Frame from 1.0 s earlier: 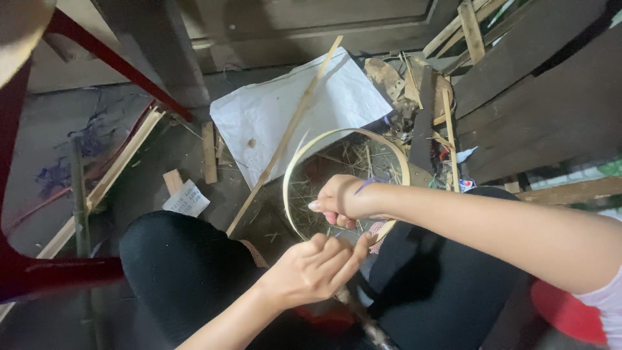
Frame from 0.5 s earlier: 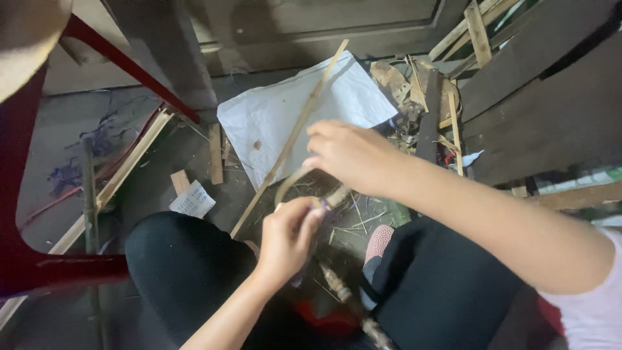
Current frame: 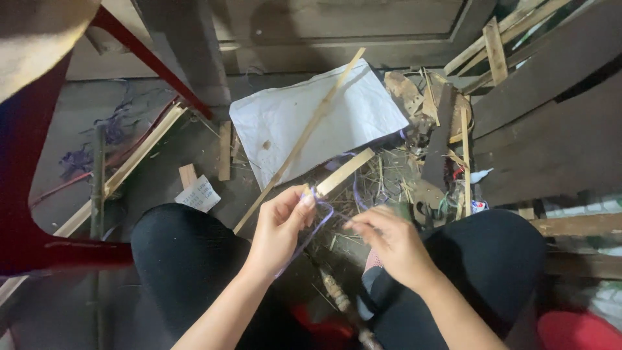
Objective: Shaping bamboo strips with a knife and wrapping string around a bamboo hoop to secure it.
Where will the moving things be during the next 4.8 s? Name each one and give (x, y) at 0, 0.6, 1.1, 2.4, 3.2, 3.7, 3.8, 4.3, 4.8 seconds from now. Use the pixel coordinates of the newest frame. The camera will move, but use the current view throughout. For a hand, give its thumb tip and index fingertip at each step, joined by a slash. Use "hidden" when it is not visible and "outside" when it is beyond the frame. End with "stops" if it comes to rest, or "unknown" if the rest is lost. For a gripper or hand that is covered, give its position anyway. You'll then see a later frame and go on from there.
bamboo hoop: (335, 177) (329, 163) (338, 172) (328, 178) (302, 166) (306, 170) (304, 172) (306, 176) (319, 178)
purple string: (325, 210) (328, 205) (322, 218) (346, 217) (361, 218) (350, 223) (350, 225) (351, 228) (355, 217)
left hand: (312, 201)/(323, 200) (316, 195)/(323, 191) (317, 197)/(325, 192) (324, 208)/(327, 202) (308, 197)/(307, 190) (326, 203)/(314, 177) (326, 205)/(326, 181) (326, 204)/(331, 186) (328, 207)/(339, 187)
right hand: (357, 229)/(352, 221) (335, 223)/(336, 224) (339, 258)/(334, 272) (387, 240)/(360, 246) (427, 247)/(416, 276) (403, 260)/(392, 291) (410, 252)/(395, 284) (401, 237)/(393, 275) (399, 220)/(393, 258)

